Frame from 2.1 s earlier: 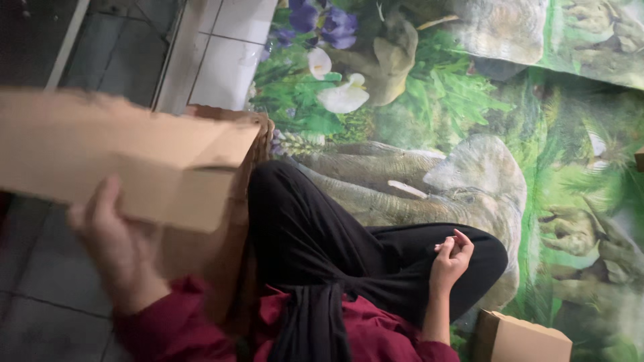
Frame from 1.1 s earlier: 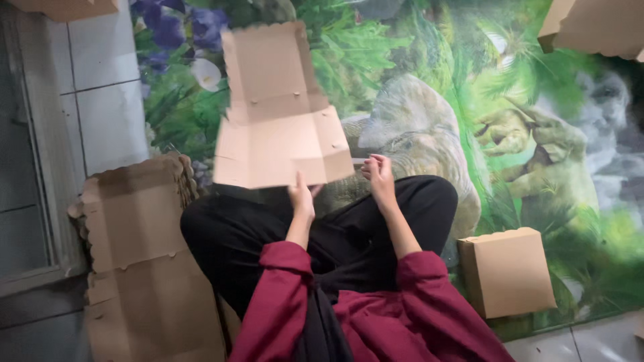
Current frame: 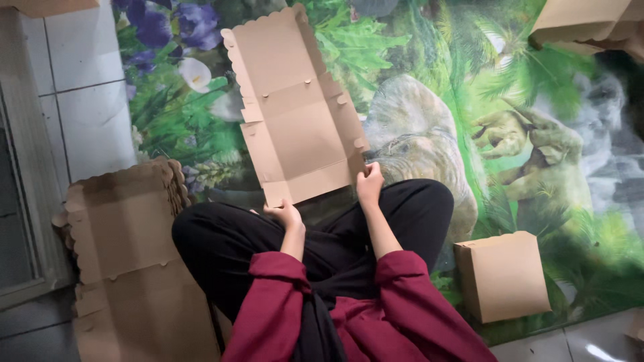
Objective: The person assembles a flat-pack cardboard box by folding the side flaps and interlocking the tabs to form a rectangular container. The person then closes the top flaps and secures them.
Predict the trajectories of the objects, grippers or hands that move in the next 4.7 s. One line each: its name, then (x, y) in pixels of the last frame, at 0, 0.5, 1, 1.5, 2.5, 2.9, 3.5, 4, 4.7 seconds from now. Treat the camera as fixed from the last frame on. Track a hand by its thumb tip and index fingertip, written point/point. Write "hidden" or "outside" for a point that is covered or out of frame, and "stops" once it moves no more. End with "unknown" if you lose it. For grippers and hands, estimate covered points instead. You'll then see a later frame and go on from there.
brown cardboard box blank with scalloped edges: (295, 111) (293, 109) (294, 108) (291, 113) (297, 109) (304, 112) (312, 132) (308, 134) (304, 141)
left hand: (285, 200)/(266, 203) (314, 216)/(302, 186) (306, 199)/(291, 182) (284, 194)/(276, 189) (263, 173)/(257, 176) (264, 179)/(259, 177) (269, 179)/(264, 176) (309, 198)/(318, 178) (295, 179)/(302, 178)
right hand: (364, 174)/(365, 170) (344, 202)/(336, 170) (329, 191)/(338, 166) (302, 213)/(304, 190) (350, 188)/(339, 173) (347, 177)/(334, 151) (347, 171)/(348, 156) (328, 189)/(327, 172) (367, 181)/(369, 166)

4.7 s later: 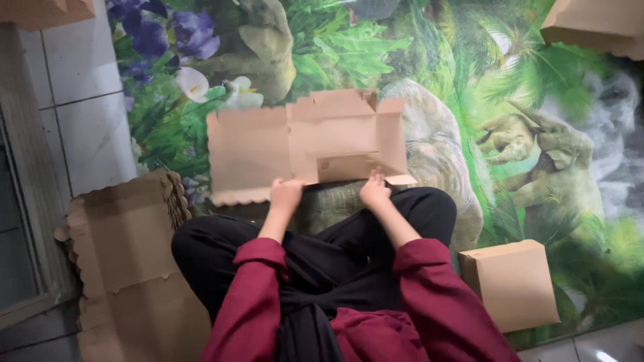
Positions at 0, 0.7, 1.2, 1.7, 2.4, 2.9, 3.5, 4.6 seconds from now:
brown cardboard box blank with scalloped edges: (307, 147) (309, 150) (343, 141) (348, 137) (342, 124) (343, 123) (346, 121) (357, 122)
left hand: (298, 185)/(305, 184) (294, 179)/(290, 178) (306, 220)/(293, 193) (308, 231)/(311, 195) (312, 192)/(315, 180) (310, 192)/(310, 171) (285, 188)/(286, 171) (300, 208)/(299, 198)
right hand: (371, 186)/(374, 171) (319, 199)/(311, 183) (362, 173)/(361, 158) (358, 194)/(349, 164) (316, 163)/(319, 162) (315, 187)/(308, 164) (343, 189)/(329, 161) (315, 200)/(311, 201)

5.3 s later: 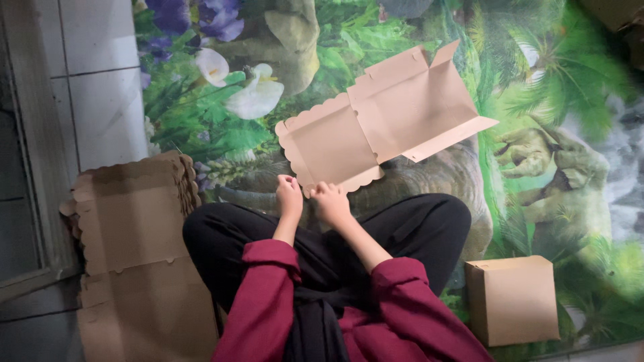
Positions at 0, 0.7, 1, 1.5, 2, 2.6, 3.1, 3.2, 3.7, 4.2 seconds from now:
brown cardboard box blank with scalloped edges: (378, 121) (395, 122) (395, 125) (383, 121) (331, 113) stops
left hand: (293, 180)/(290, 179) (303, 176)/(296, 173) (310, 183)/(305, 166) (284, 180)/(276, 174) (313, 198)/(309, 198) (308, 197)/(306, 199) (323, 201)/(316, 189) (333, 200)/(319, 181) (326, 209)/(323, 192) (327, 206)/(325, 185)
right hand: (320, 205)/(314, 195) (355, 216)/(355, 211) (326, 206)/(331, 174) (340, 197)/(321, 184) (331, 221)/(331, 208) (326, 210)/(334, 212) (328, 213)/(342, 199) (330, 209)/(341, 199) (326, 197)/(313, 174) (314, 165)/(303, 147)

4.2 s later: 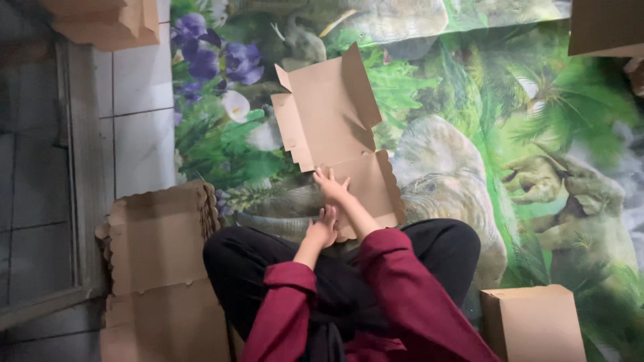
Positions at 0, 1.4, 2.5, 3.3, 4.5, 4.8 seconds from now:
brown cardboard box blank with scalloped edges: (337, 141) (341, 162) (341, 159) (359, 165) (357, 176) (357, 175)
left hand: (335, 230)/(334, 209) (224, 233)/(229, 228) stops
right hand: (324, 191)/(313, 174) (348, 222)/(340, 197) (319, 203)/(321, 187) (345, 195)/(343, 191) (347, 209)/(343, 209) (355, 210)/(349, 212)

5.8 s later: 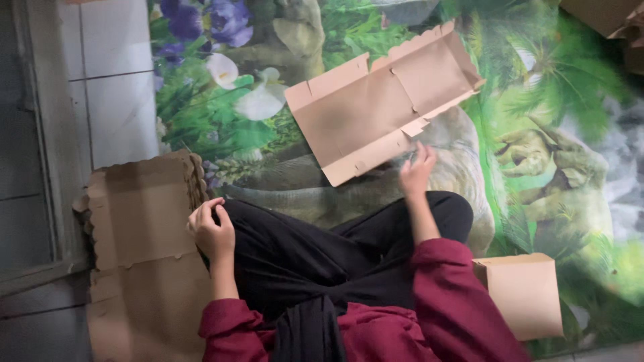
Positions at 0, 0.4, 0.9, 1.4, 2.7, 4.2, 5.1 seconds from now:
brown cardboard box blank with scalloped edges: (380, 104) (381, 100) (354, 110) (339, 114) (313, 121) stops
left hand: (218, 209)/(222, 203) (217, 209)/(221, 203) (216, 209)/(219, 205) (220, 211)/(221, 207) (294, 194)/(290, 196) (303, 189)/(297, 190) (296, 183)/(283, 186)
right hand: (408, 161)/(418, 141) (333, 169)/(341, 171) (359, 200)/(360, 180) (388, 188)/(380, 171) (310, 183)/(312, 182) (306, 187)/(303, 182) (303, 187)/(306, 187)

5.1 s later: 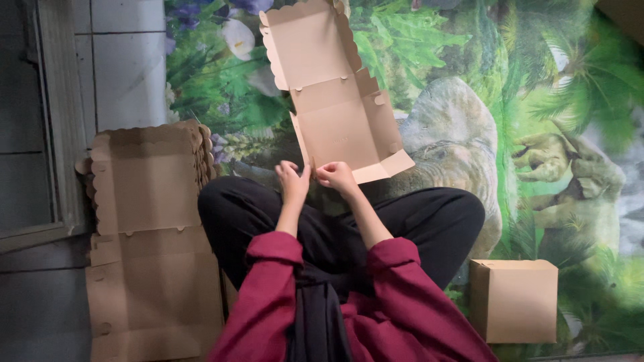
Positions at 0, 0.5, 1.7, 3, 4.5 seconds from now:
left hand: (308, 166)/(295, 168) (308, 171)/(302, 173) (380, 201)/(378, 181) (354, 161)/(354, 165) (350, 174)/(351, 167)
right hand: (314, 171)/(317, 171) (318, 172)/(317, 175) (378, 168)/(385, 163) (349, 170)/(359, 165) (349, 173)/(360, 170)

